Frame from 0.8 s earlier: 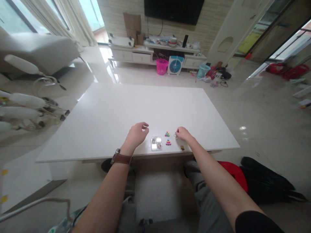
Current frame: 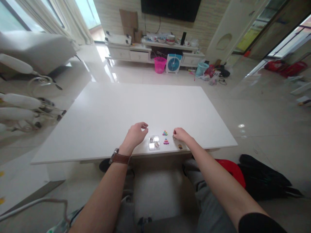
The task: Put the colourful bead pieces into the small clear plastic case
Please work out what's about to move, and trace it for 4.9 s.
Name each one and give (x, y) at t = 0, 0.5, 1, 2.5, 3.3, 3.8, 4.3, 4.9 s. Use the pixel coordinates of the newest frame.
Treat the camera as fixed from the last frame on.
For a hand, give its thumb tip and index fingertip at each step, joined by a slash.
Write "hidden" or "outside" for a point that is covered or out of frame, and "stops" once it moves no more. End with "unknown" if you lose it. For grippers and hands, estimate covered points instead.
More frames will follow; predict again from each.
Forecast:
small clear plastic case: (154, 143) (154, 143) (154, 143) (155, 143) (154, 143) (155, 143) (155, 143) (163, 143)
pink bead cluster: (166, 142) (166, 142) (166, 142) (166, 142) (166, 142) (166, 142) (165, 141) (174, 140)
left hand: (146, 129)/(148, 128) (146, 129)/(148, 127) (148, 129)/(149, 127) (154, 151)/(154, 135) (149, 152)/(151, 134) (150, 151)/(153, 136) (150, 150)/(153, 137) (158, 149)/(161, 138)
right hand: (175, 136)/(174, 136) (175, 139)/(175, 140) (163, 140)/(163, 141) (174, 139)/(171, 138) (160, 142)/(160, 142) (166, 142)/(165, 138) (165, 142)/(163, 142) (173, 143)/(170, 140)

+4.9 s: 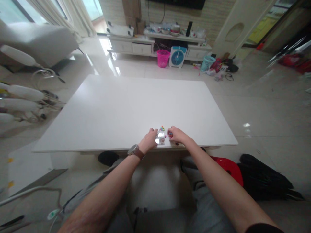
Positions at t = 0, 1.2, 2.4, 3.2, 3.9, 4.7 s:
left hand: (154, 144)/(158, 133) (146, 142)/(152, 134) (149, 141)/(152, 134) (148, 145)/(153, 143) (152, 143)/(157, 131) (155, 142)/(159, 133)
right hand: (170, 138)/(168, 136) (172, 136)/(171, 136) (157, 139)/(157, 139) (157, 138)/(158, 139) (169, 132)/(168, 131) (173, 135)/(172, 134)

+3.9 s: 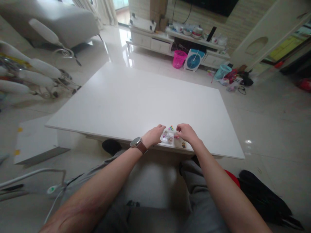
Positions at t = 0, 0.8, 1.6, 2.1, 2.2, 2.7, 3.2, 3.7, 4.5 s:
left hand: (159, 140)/(166, 130) (162, 140)/(167, 132) (165, 144)/(168, 135) stops
right hand: (177, 133)/(176, 132) (181, 136)/(180, 136) (169, 140)/(168, 142) (170, 140)/(169, 142) (169, 141)/(168, 142) (180, 135)/(179, 134) (178, 137)/(177, 136) (172, 138)/(169, 138) (169, 138)/(169, 139)

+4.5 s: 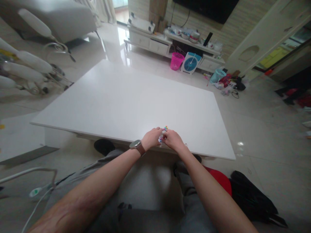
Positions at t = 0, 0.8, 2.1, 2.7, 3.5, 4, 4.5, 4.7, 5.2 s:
right hand: (163, 138)/(163, 140) (164, 136)/(164, 138) (173, 137)/(173, 137) (173, 134)/(172, 135) (164, 140)/(164, 141) (165, 138)/(165, 140) (176, 136)/(175, 135) stops

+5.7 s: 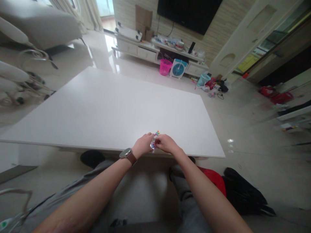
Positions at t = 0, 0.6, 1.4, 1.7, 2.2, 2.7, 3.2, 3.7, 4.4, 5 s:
right hand: (157, 145)/(156, 146) (156, 145)/(156, 146) (156, 145)/(155, 146) (155, 144)/(154, 144) (169, 139)/(167, 139) (165, 142)/(163, 142) (166, 141)/(165, 142) (160, 141)/(160, 142) (154, 144)/(155, 143) (155, 144)/(156, 144)

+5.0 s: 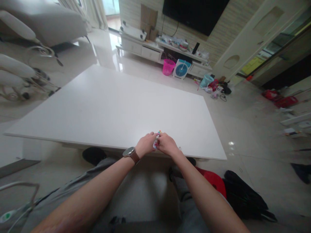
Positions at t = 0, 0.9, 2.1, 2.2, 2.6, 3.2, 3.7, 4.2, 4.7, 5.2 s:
right hand: (157, 144)/(157, 144) (158, 144)/(158, 144) (164, 139)/(162, 139) (163, 139)/(162, 139) (163, 137)/(161, 137) (161, 136)/(157, 131) (163, 136)/(161, 135) (163, 137)/(162, 135) (162, 137)/(160, 135) (161, 138)/(160, 137)

